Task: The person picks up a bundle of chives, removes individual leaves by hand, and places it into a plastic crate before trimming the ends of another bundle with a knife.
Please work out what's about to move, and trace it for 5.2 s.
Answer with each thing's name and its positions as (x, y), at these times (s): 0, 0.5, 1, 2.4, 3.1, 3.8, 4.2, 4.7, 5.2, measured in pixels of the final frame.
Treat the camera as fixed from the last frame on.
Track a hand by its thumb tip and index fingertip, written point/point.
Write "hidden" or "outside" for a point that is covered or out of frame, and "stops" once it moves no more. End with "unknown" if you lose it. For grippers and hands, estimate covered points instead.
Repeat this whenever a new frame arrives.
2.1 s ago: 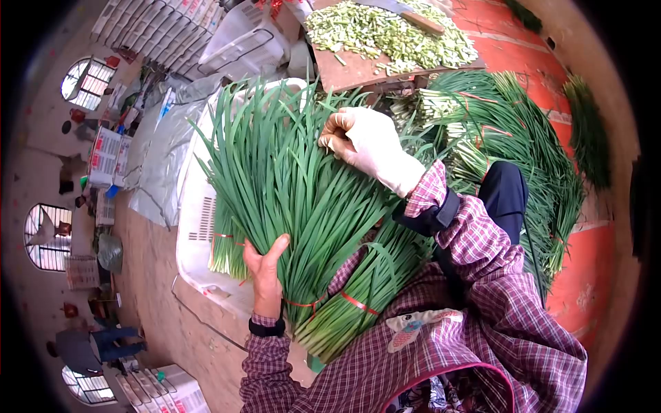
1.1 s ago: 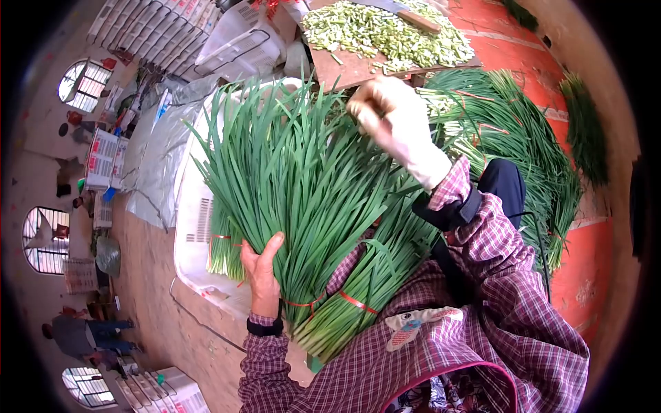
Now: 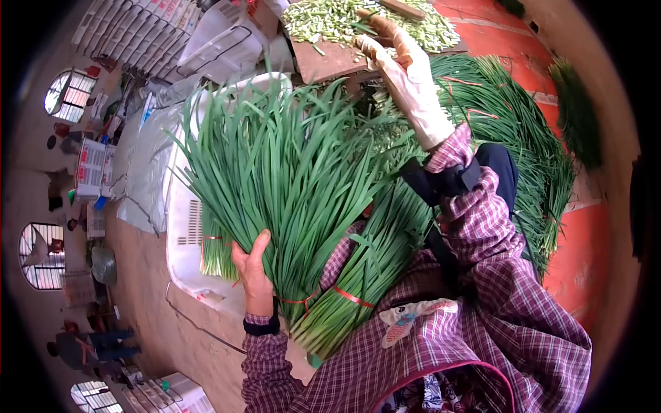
bundle of chives tied with a red band: (284, 204) (290, 201) (274, 206) (279, 115) (207, 138) (203, 162) (212, 166) (220, 163) (227, 159)
left hand: (265, 230)/(252, 215) (282, 234)/(251, 210) (240, 233)/(234, 217) (298, 147)/(213, 99) (125, 187)/(135, 165) (129, 216)/(135, 181) (131, 205)/(139, 171) unknown
right hand: (354, 39)/(360, 28) (286, 223)/(263, 191) (406, 155)/(405, 129) (188, 129)/(213, 16) (425, 116)/(419, 96) (317, 67)/(316, 61) (273, 102)/(275, 82) (403, 67)/(397, 61) (338, 132)/(340, 98)

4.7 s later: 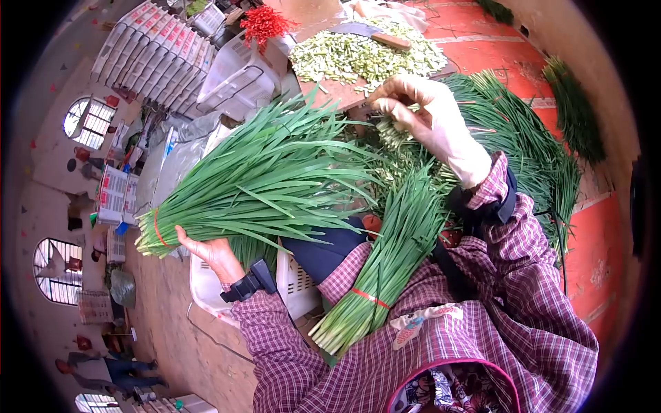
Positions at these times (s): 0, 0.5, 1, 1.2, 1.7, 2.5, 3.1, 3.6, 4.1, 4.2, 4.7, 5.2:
bundle of chives tied with a red band: (242, 191) (248, 188) (254, 186) (250, 185) (252, 181) (234, 191) (238, 209) (278, 191) (211, 167) (182, 158) (120, 203) (213, 228)
right hand: (381, 102)/(376, 98) (334, 160)/(334, 134) (378, 94)/(364, 97) (351, 164)/(349, 160) (356, 139)/(352, 139) (324, 129)/(319, 85) (167, 179)/(148, 156) (166, 120)/(160, 99) (221, 177)/(197, 114) (192, 171)/(179, 113) (166, 199)/(143, 152) (388, 158)/(377, 142)

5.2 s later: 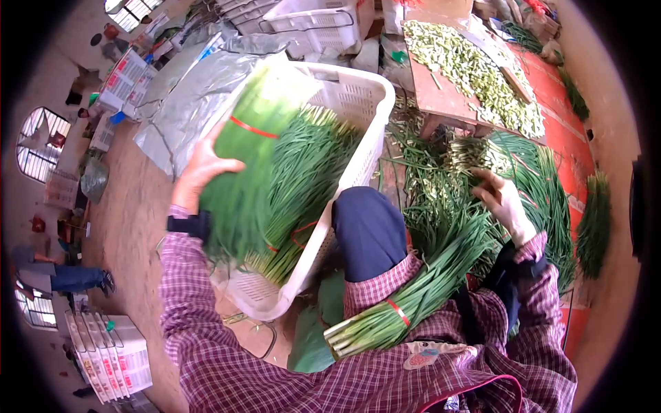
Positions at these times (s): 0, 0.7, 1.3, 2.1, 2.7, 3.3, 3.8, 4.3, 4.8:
bundle of chives tied with a red band: (246, 165) (337, 174) (355, 184) hidden hidden hidden hidden hidden hidden
bundle of chives tied with a red band: (429, 284) (429, 284) (429, 284) (421, 241) (366, 246) (373, 244) (382, 247) (367, 239) (372, 216)
left hand: (241, 160)/(235, 121) (341, 162)/(342, 151) (357, 214)/(344, 192) (398, 265)/(400, 234) (356, 274)/(353, 243) (359, 275)/(354, 243) (379, 278)/(371, 244) (344, 273)/(340, 238) (392, 229)/(372, 185)
right hand: (476, 191)/(472, 169) (497, 223)/(496, 209) (466, 248)/(463, 216) (528, 254)/(526, 235) (457, 210)/(448, 199) (517, 135)/(496, 123) (423, 121)/(417, 122) (432, 224)/(430, 184) (455, 276)/(467, 208)

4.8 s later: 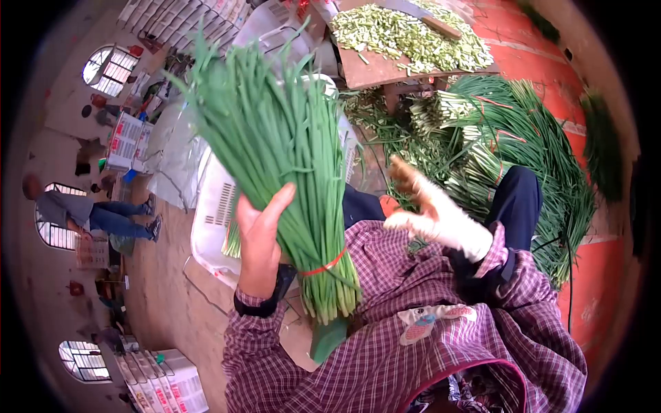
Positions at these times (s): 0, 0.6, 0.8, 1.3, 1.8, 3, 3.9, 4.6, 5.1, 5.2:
bundle of chives tied with a red band: (294, 186) (369, 157) (349, 158) (398, 113) (370, 181) (348, 266) (353, 261) stops
left hand: (297, 188)/(285, 163) (325, 219)/(330, 199) (323, 185)/(331, 164) (374, 223)/(348, 168) (324, 162)/(333, 138) (348, 266)/(340, 238) (359, 262)/(344, 235) stops
right hand: (390, 219)/(397, 156) (382, 204)/(366, 200) (366, 180)/(351, 174) (436, 110)/(396, 94) (394, 278)/(383, 262) (394, 208)/(397, 198) (379, 204)/(388, 195) (377, 205)/(382, 189) (392, 177)/(393, 176) (400, 168)/(401, 165)

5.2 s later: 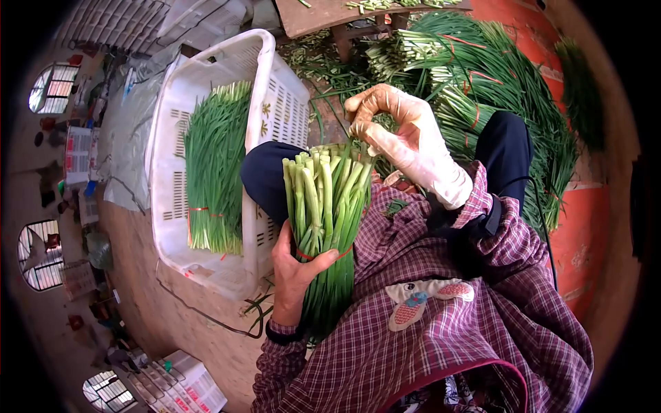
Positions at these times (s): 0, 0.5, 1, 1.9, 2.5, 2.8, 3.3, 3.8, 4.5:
bundle of chives tied with a red band: (324, 246) (325, 244) (324, 246) (313, 250) (166, 271) (160, 184) (224, 127) (230, 141) (224, 148)
left hand: (332, 248)/(311, 212) (332, 246)/(312, 211) (334, 246)/(313, 213) (310, 254)/(300, 219) (178, 266)/(159, 222) (169, 164)/(159, 138) (228, 107)/(229, 98) (236, 128)/(213, 112) (193, 217)/(191, 216)
right hand: (362, 126)/(363, 122) (387, 104)/(382, 83) (330, 172)/(332, 155) (359, 228)/(341, 167) (263, 224)/(243, 187) (344, 170)/(328, 155) (353, 132)/(350, 128) (352, 130)/(349, 122) (356, 156)/(349, 145)

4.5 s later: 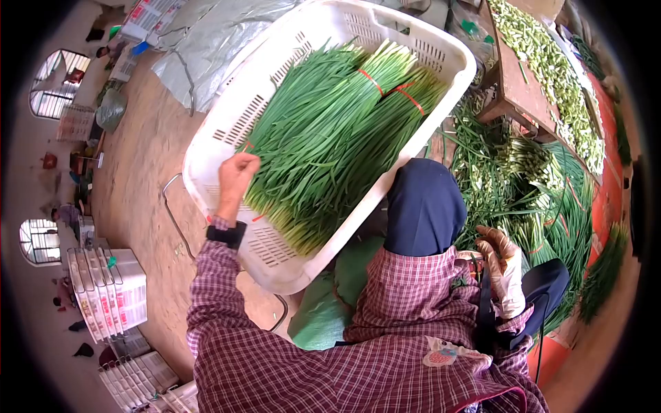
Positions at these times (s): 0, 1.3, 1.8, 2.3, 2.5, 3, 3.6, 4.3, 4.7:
left hand: (258, 160)/(256, 158) (335, 151)/(337, 150) (335, 149)/(335, 148) (338, 143)/(338, 143) (324, 143)/(325, 144) (438, 291)/(435, 282) (511, 307)/(529, 293) (467, 310)/(479, 312) (462, 330)/(463, 327)
right hand: (483, 241)/(480, 226) (483, 255)/(481, 241) (483, 256)/(480, 243) (483, 256)/(481, 243) (485, 255)/(482, 242) (505, 259)/(507, 244) (461, 273)/(463, 255) (451, 321)/(452, 311) (522, 320)/(516, 311)

